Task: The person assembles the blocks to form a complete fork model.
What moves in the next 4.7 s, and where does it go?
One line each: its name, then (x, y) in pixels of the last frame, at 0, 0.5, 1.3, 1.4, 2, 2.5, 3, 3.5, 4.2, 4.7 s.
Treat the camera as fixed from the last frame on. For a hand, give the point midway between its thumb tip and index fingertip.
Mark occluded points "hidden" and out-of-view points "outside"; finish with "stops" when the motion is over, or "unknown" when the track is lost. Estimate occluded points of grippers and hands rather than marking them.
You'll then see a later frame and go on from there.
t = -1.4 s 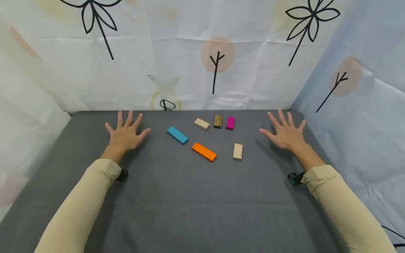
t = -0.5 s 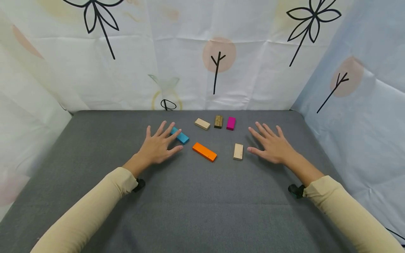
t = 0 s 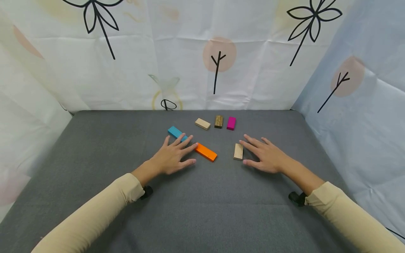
long orange block: (205, 152) (205, 152) (207, 150) (207, 150) (208, 149) (210, 149) (211, 149) (213, 150) stops
pale wooden block: (239, 152) (238, 152) (235, 155) (234, 156) (226, 163) (222, 168) (218, 170) (216, 171) stops
left hand: (196, 152) (205, 162) (207, 161) (207, 161) (207, 158) (209, 159) (209, 159) (210, 161) stops
right hand: (242, 152) (240, 162) (237, 167) (236, 168) (229, 177) (226, 180) (222, 183) (219, 185) (218, 186) (217, 180)

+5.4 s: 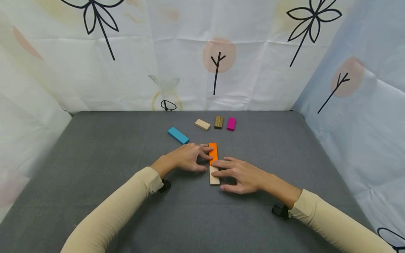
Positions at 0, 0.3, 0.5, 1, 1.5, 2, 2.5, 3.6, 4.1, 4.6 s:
long blue block: (178, 136) (178, 136) (178, 136) (178, 136) (178, 136) (180, 136) (188, 137) hidden (204, 138) (209, 139)
left hand: (209, 164) (209, 164) (209, 164) (201, 152) (171, 134) (170, 137) (180, 142) unknown

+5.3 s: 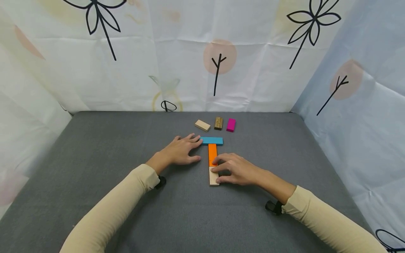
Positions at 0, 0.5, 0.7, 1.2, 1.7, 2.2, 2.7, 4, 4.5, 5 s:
right hand: (213, 178) (213, 178) (213, 178) (213, 178) (213, 179) (211, 169) (211, 158) stops

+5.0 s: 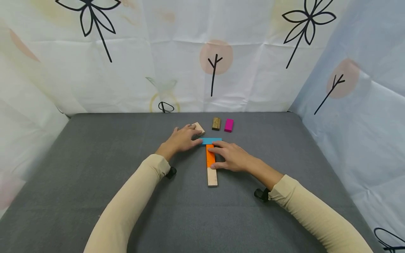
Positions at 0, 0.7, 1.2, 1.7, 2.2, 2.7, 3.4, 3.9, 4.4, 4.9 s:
brown wood-grain block: (216, 124) (216, 124) (216, 124) (216, 124) (216, 124) (216, 124) (216, 124) (216, 124) (213, 128) (211, 131)
left hand: (201, 136) (200, 140) (200, 142) (201, 142) (202, 146) (206, 154) (208, 157) (208, 157) unknown

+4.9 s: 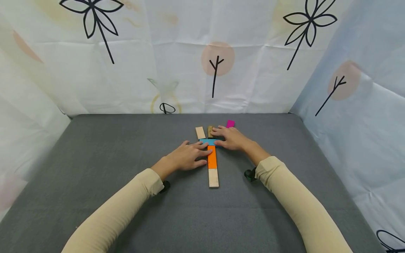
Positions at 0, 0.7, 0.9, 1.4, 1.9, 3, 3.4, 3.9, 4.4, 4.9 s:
short magenta block: (230, 126) (230, 126) (230, 126) (230, 126) (230, 127) (226, 130) (225, 132) stops
right hand: (212, 138) (211, 139) (212, 139) (211, 138) (228, 128) (226, 130) (225, 133) (223, 135) stops

